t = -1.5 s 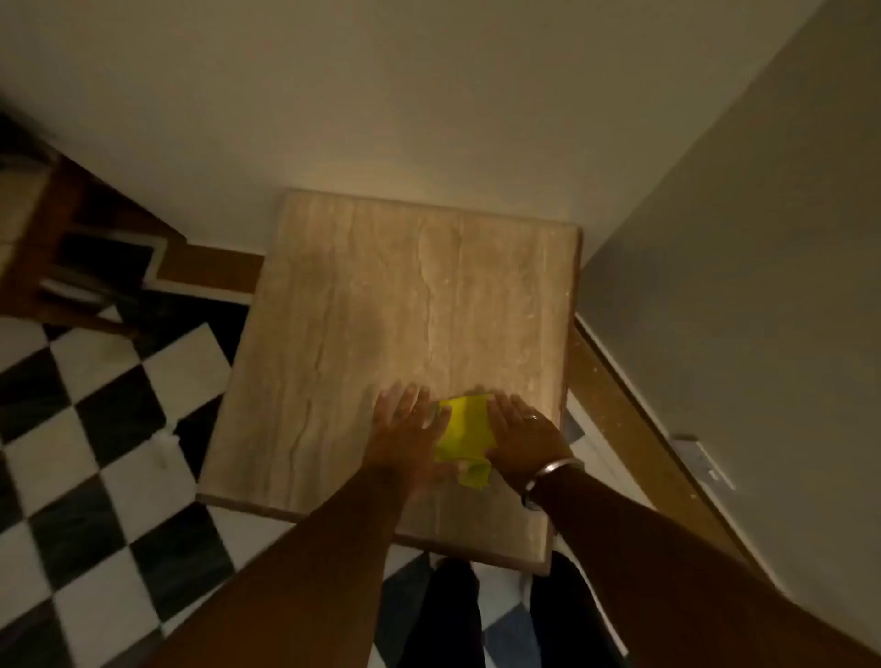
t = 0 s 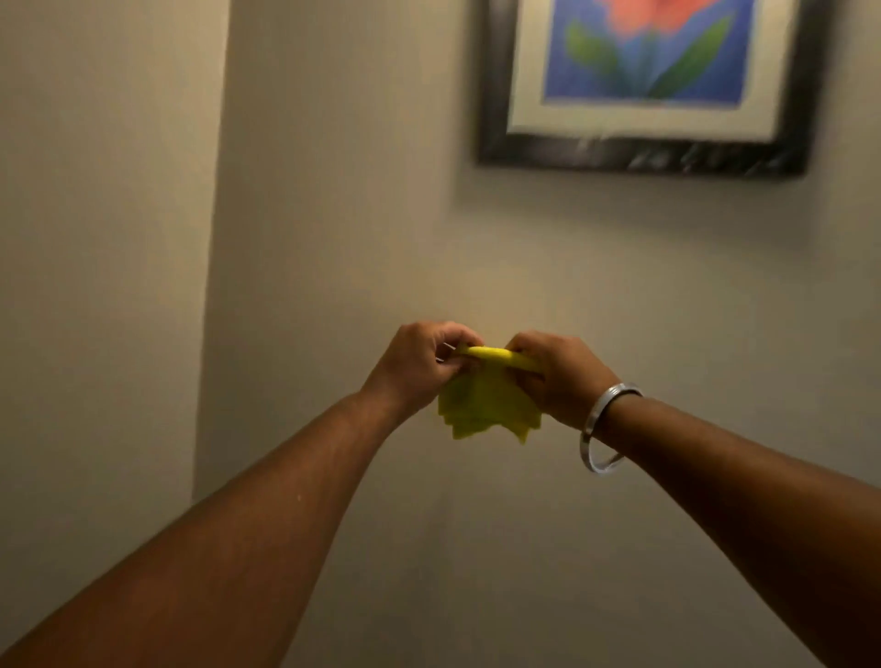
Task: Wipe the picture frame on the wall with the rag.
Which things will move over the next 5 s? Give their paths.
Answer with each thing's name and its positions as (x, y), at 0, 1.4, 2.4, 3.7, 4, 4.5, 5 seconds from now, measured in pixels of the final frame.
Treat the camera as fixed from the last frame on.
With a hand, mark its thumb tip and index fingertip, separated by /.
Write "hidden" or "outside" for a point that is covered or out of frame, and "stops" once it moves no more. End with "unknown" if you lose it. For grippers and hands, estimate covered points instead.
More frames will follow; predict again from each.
yellow rag: (489, 393) (666, 151) (758, 174) (654, 172) (668, 171) (602, 150) (557, 155)
left hand: (475, 354)/(490, 340) (598, 155)/(586, 95) (598, 155)/(581, 105) (589, 165)/(580, 100) (535, 178)/(516, 105) (532, 198)/(509, 105) (533, 199)/(505, 104)
right hand: (522, 357)/(516, 352) (621, 175)/(642, 120) (745, 172)/(779, 93) (625, 194)/(647, 124) (633, 181)/(662, 114) (579, 153)/(591, 95) (564, 150)/(566, 91)

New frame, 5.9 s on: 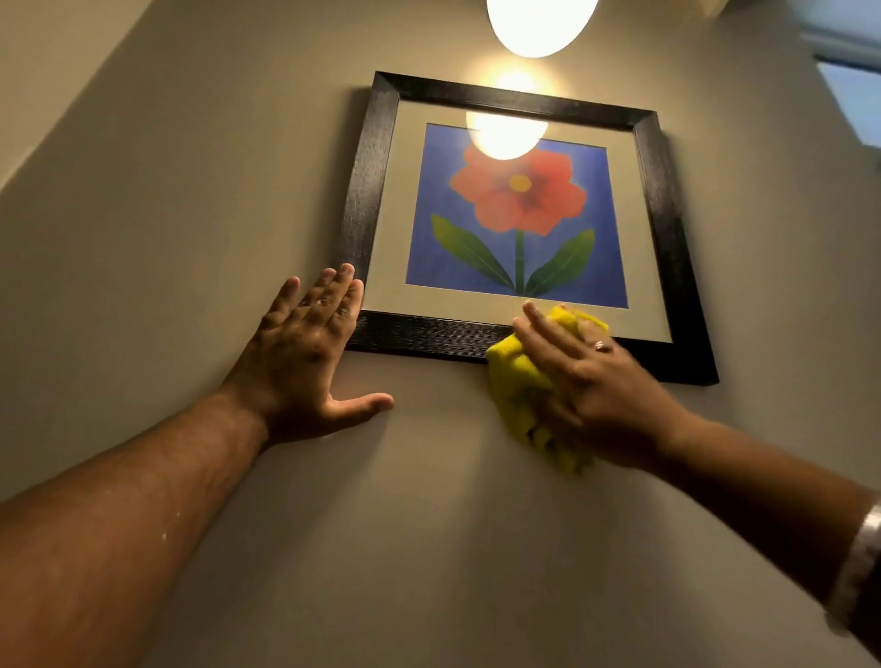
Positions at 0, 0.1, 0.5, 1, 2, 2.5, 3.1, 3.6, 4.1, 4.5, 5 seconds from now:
yellow rag: (540, 379) (604, 332) (636, 365) (537, 323) (407, 321) (418, 313) (342, 328) (351, 322) (400, 273) (518, 338) (668, 279)
left hand: (392, 396)/(358, 283) (389, 396)/(357, 283) (391, 396)/(360, 284) (391, 397)/(360, 288) (387, 399)/(346, 278) (321, 379)/(346, 267) (309, 379)/(336, 260) (311, 381)/(336, 259) (311, 377)/(334, 248) (319, 380)/(337, 248) (326, 383)/(340, 257)
right hand: (538, 389)/(523, 319) (604, 343)/(609, 283) (639, 377)/(638, 304) (514, 327)/(526, 265) (409, 322)/(413, 265) (408, 310)/(403, 287) (343, 323)/(331, 298) (339, 375)/(308, 340) (375, 299)/(365, 293) (528, 364)/(507, 337) (656, 288)/(640, 255)

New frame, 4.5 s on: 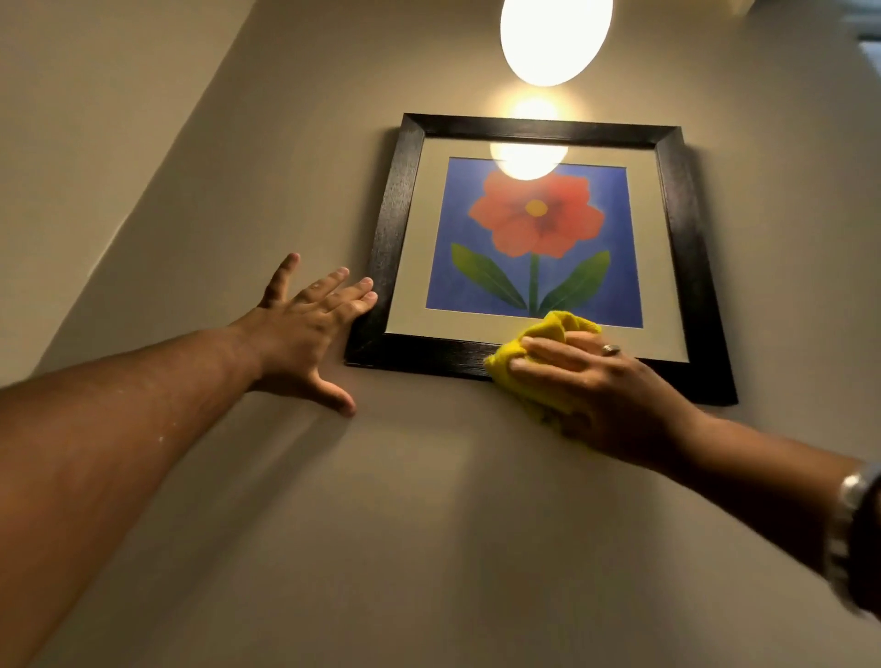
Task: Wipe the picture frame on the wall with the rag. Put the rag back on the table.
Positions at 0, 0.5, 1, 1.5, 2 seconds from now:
yellow rag: (540, 361) (691, 296) (451, 534) outside hidden
left hand: (361, 403)/(373, 284) (367, 405)/(376, 291) (358, 526)/(395, 411) outside unknown
right hand: (550, 385)/(529, 359) (679, 305)/(661, 273) (447, 544)/(436, 509) outside unknown

